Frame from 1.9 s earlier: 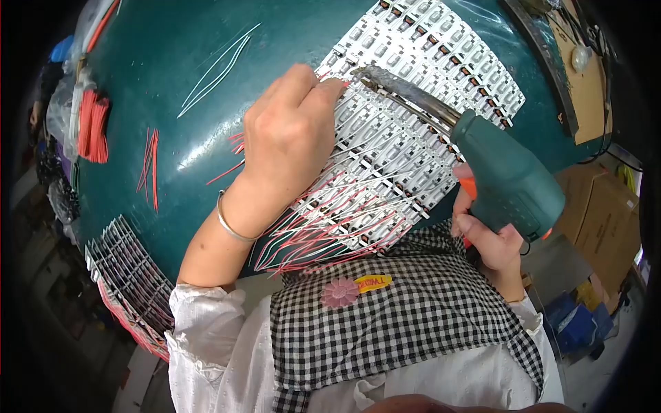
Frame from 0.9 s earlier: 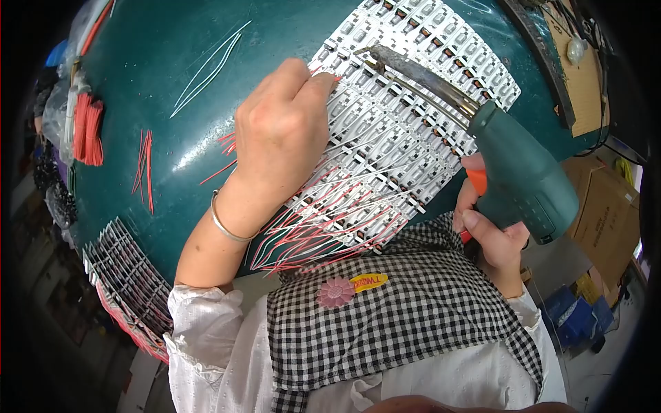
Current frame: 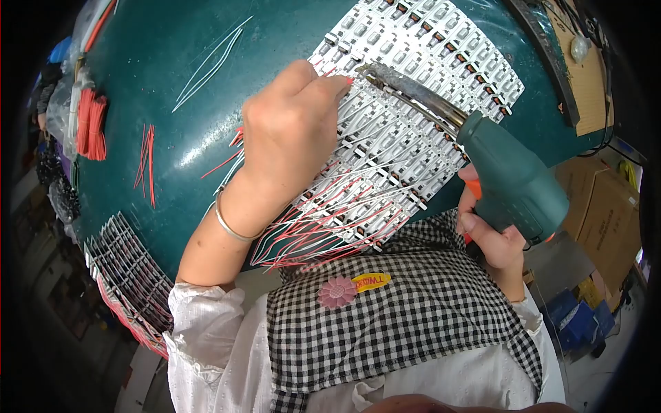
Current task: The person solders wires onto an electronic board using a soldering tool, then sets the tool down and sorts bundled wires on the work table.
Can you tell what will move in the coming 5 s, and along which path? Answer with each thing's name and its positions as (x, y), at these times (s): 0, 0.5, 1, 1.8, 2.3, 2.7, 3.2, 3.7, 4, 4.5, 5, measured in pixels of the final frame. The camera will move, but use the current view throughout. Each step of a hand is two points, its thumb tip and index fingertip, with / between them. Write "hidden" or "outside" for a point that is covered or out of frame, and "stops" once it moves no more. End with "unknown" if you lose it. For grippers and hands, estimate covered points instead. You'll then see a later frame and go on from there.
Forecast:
green soldering gun: (500, 163) (490, 156) (511, 159) (536, 159) hidden hidden (548, 177) (508, 179) (503, 173) (542, 164) (539, 183)
handful of red wires: (348, 82) (348, 80) (348, 81) (349, 83) (354, 83) (343, 91) (353, 94) (360, 91) (365, 91) (364, 93) (372, 110)
left hand: (337, 87)/(343, 81) (336, 85)/(344, 81) (337, 88)/(342, 80) (336, 86)/(343, 80) (345, 85)/(341, 81) (335, 93)/(338, 89) (327, 113)/(344, 98) (342, 108)/(353, 97) (344, 109)/(356, 95) (348, 101)/(358, 94) (344, 114)/(360, 108)
right hand: (464, 216)/(465, 171) (455, 211)/(455, 204) (466, 214)/(468, 164) (483, 209)/(493, 147) unknown

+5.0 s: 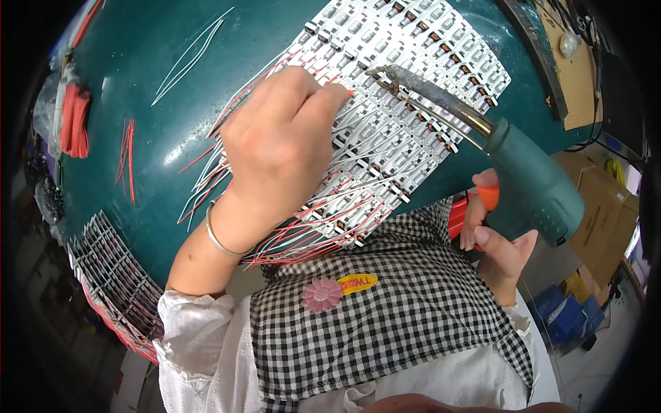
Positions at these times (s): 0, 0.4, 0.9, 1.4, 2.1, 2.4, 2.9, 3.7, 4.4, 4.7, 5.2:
green soldering gun: (523, 168) (509, 167) (499, 166) (498, 171) (487, 176) (488, 175) (522, 169) (523, 177) (489, 187) (485, 185) (509, 186)
handful of red wires: (349, 94) (353, 87) (351, 86) (350, 88) (349, 87) (350, 87) (348, 87) (305, 127) (363, 97) stops
left hand: (321, 98)/(337, 92) (336, 97)/(350, 91) (331, 107)/(341, 95) (337, 100)/(349, 93) (335, 105)/(338, 100) (332, 108)/(338, 101) (329, 108)/(328, 111) (258, 147)/(286, 123) (340, 104)/(357, 97) stops
right hand: (473, 231)/(484, 169) (463, 227)/(467, 178) (454, 226)/(463, 182) (453, 228)/(458, 215) (455, 228)/(457, 193) (458, 226)/(463, 183) (475, 224)/(482, 165) (478, 228)/(486, 176) (451, 228)/(456, 196) (449, 226)/(453, 193) (460, 230)/(465, 180)

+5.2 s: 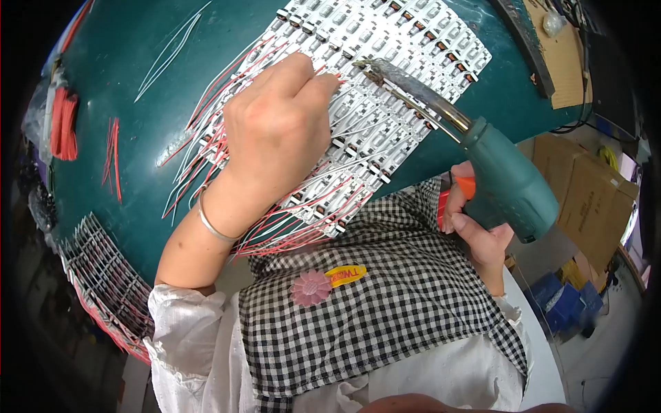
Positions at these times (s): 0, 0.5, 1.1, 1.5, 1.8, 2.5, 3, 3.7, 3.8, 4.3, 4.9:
green soldering gun: (501, 167) (506, 177) (483, 177) (506, 178) (505, 182) (494, 194) (490, 189) (510, 188) (515, 189) (503, 196) (504, 193)
handful of red wires: (339, 78) (354, 92) (353, 90) (354, 90) (353, 88) (364, 95) (365, 95) (363, 98) (363, 100) (379, 105) (378, 104)
left hand: (317, 90)/(333, 81) (324, 105)/(343, 94) (339, 96)/(350, 91) (329, 108)/(343, 97) (339, 96)/(346, 92) (338, 117)/(357, 103) (347, 105)/(362, 99) (347, 107)/(358, 103) (347, 107)/(356, 102) (359, 110)/(371, 106) (364, 112)/(373, 110)
right hand: (450, 216)/(454, 162) (458, 224)/(464, 175) (446, 217)/(450, 182) (458, 223)/(464, 173) (456, 227)/(462, 181) (450, 230)/(457, 191) (448, 227)/(453, 205) (462, 230)/(466, 182) (468, 230)/(472, 183) (461, 233)/(468, 194) (462, 229)/(467, 200)

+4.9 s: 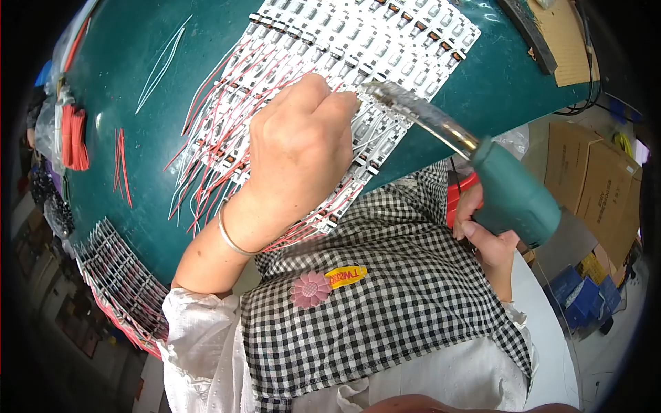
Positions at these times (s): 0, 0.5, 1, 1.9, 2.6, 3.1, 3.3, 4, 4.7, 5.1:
green soldering gun: (507, 183) (526, 173) (539, 157) (542, 160) (540, 154) (537, 149) (551, 120) (553, 126) (525, 203) (515, 202)
small bunch of red wires: (120, 164) (120, 164) (117, 148) (127, 143) (132, 144) (121, 135) (198, 111) (384, 123) (373, 115) (365, 103)
left hand: (343, 106)/(349, 102) (326, 121)/(338, 112) (118, 149)/(109, 152) (128, 150)/(125, 153) (129, 152)/(127, 155) (122, 146)/(127, 143) (196, 118)/(211, 126) (385, 129)/(384, 142) (352, 120)/(367, 112) (352, 115)/(358, 109)
right hand: (462, 224)/(466, 193) (472, 225)/(478, 163) (484, 214)/(491, 145) (485, 213)/(494, 145) (486, 208)/(495, 145) (481, 208)/(492, 138) (479, 185)/(487, 102) (452, 184)/(462, 90) (481, 240)/(484, 185) (464, 237)/(471, 190)

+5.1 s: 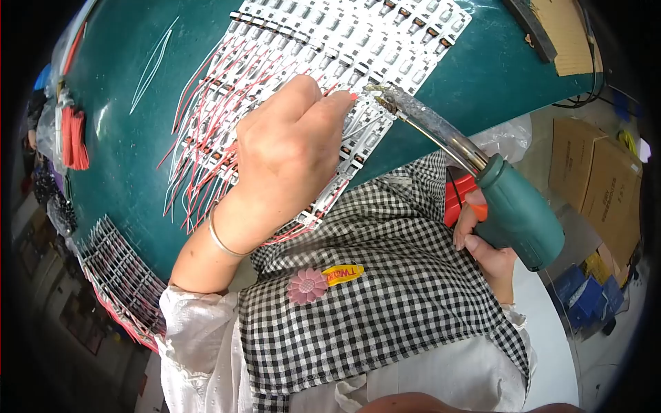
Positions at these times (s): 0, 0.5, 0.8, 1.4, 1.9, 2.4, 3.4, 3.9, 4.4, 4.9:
green soldering gun: (512, 201) (503, 198) (496, 201) (526, 198) (513, 206) (508, 200) (524, 197) (535, 204) (529, 206) (513, 209)
small bunch of red wires: (351, 98) (355, 100) (356, 99) (343, 108) (370, 106) (371, 104) (372, 103) (368, 113) (347, 109) (380, 116)
left hand: (338, 111)/(343, 104) (341, 108)/(348, 100) (344, 107)/(349, 100) (325, 113)/(331, 107) (344, 124)/(365, 108) (354, 118)/(367, 105) (356, 114)/(368, 105) (358, 112)/(362, 113) (326, 112)/(341, 105) (362, 125)/(374, 118)
right hand: (458, 237)/(467, 188) (451, 228)/(458, 201) (450, 224)/(455, 201) (472, 236)/(479, 184) (468, 240)/(477, 195) (461, 232)/(469, 200) (476, 232)/(484, 183) (492, 243)/(496, 192) (484, 242)/(491, 196) (471, 241)/(478, 201)

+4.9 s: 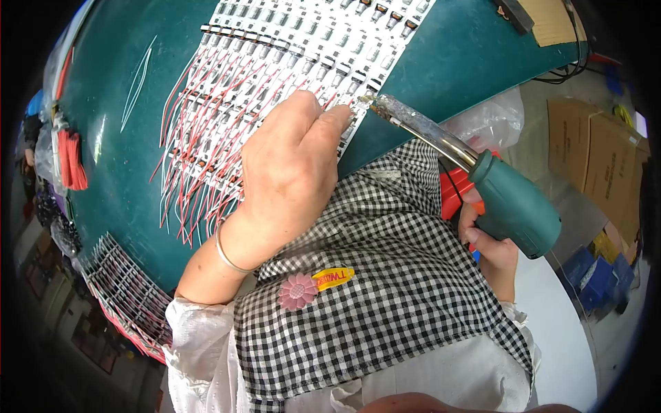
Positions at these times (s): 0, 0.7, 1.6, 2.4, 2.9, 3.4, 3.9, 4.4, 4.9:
green soldering gun: (507, 194) (522, 190) (510, 197) (513, 196) (523, 188) (510, 188) (506, 186) (506, 187) (523, 180)
small bunch of red wires: (349, 109) (349, 109) (364, 115) stops
left hand: (332, 121)/(341, 112) (334, 120)/(340, 112) (343, 130)/(356, 121) (350, 124)/(355, 117) stops
right hand: (464, 232)/(469, 189) (473, 232)/(479, 177) (470, 234)/(470, 199) (471, 234)/(475, 194) (482, 231)/(483, 178) (475, 226)/(480, 184) (467, 229)/(474, 184) (470, 226)/(475, 197) (484, 233)/(481, 181)

